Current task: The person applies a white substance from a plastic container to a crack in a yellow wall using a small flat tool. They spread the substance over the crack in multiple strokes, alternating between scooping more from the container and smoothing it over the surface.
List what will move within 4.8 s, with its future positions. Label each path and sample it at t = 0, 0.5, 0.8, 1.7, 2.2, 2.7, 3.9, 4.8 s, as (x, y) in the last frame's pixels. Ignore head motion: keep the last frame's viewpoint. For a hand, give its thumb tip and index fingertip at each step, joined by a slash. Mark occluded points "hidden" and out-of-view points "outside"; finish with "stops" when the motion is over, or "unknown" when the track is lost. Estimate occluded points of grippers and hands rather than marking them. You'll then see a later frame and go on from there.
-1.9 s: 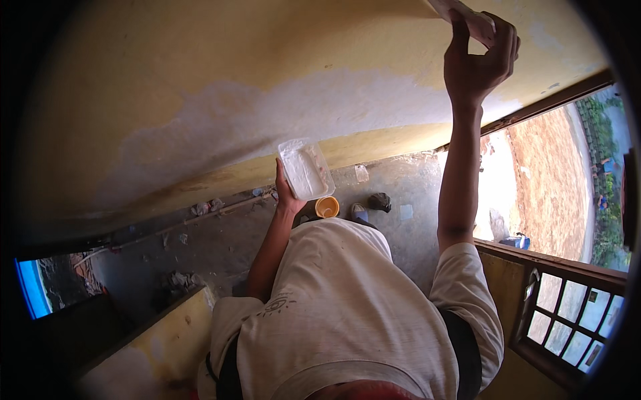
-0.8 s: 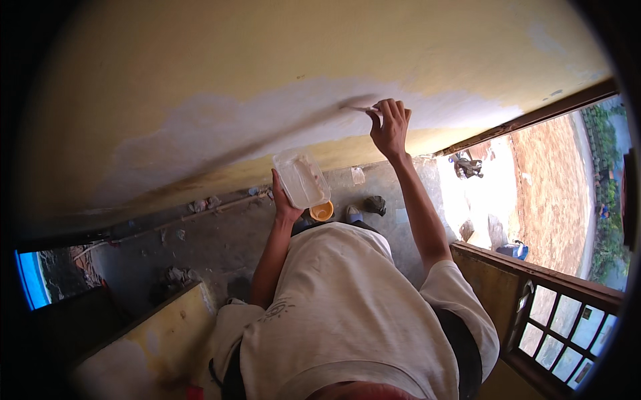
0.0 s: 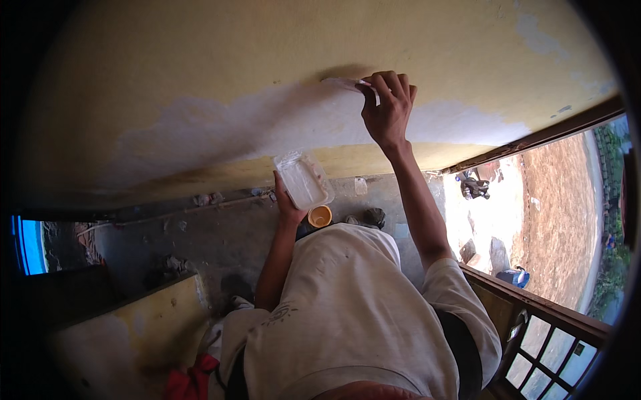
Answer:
clear plastic container of white filler: (303, 180) (303, 180) (300, 175) (297, 176) (305, 180) (338, 183) (338, 193) (306, 178)
flat red putty scraper: (351, 83) (340, 126) (397, 40) (365, 111) (423, 92) (364, 182) (378, 164) (373, 136)
left hand: (274, 172)/(298, 159) (275, 170)/(301, 157) (273, 165)/(298, 155) (268, 164)/(296, 156) (279, 161)/(308, 156) (312, 161)/(344, 159) (309, 179)/(337, 170) (281, 164)/(307, 157)
right hand: (365, 87)/(366, 87) (353, 128)/(353, 125) (409, 54)/(411, 56) (379, 115)/(382, 114) (420, 99)/(431, 102) (370, 176)/(376, 175) (391, 167)/(382, 162) (386, 140)/(379, 140)

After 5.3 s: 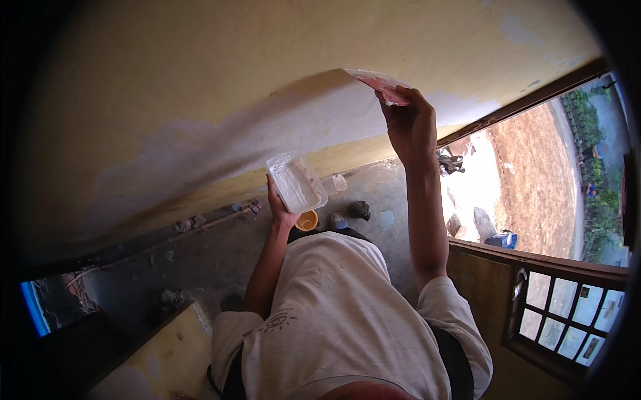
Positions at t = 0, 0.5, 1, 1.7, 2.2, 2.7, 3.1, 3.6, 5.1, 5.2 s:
clear plastic container of white filler: (296, 182) (291, 184) (286, 185) (280, 186) (283, 186) (294, 184) (292, 185) (287, 184) stops
flat red putty scraper: (382, 86) (336, 139) (376, 104) (384, 71) (357, 132) (407, 98) (340, 131) (382, 107) (337, 92) (342, 85)
right hand: (405, 90)/(394, 87) (344, 138)/(334, 139) (393, 117)/(382, 114) (408, 86)/(394, 80) (363, 132)/(358, 133) (421, 107)/(412, 106) (349, 130)/(341, 130) (397, 117)/(387, 115) (354, 90)/(339, 91) (366, 86)/(350, 85)

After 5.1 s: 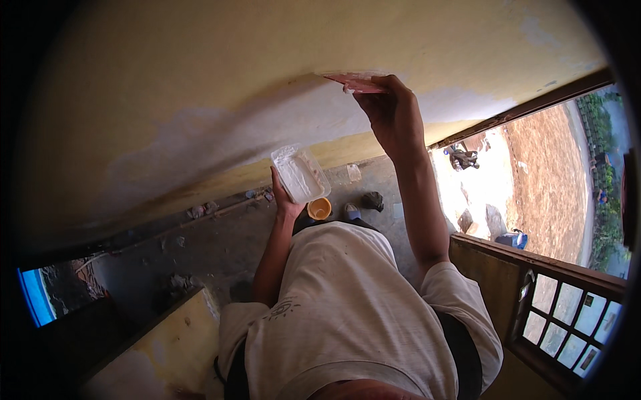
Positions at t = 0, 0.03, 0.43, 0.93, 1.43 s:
clear plastic container of white filler: (301, 174) (301, 173) (295, 175) (283, 182) (271, 186)
flat red putty scraper: (358, 83) (363, 75) (391, 129) (313, 114) (410, 108)
left hand: (273, 167)/(294, 155) (273, 167)/(294, 155) (266, 169)/(288, 156) (257, 173)/(279, 162) (245, 178)/(267, 169)
right hand: (374, 81)/(360, 81) (387, 78)/(371, 77) (401, 133)/(400, 124) (301, 130)/(321, 104) (398, 115)/(408, 106)

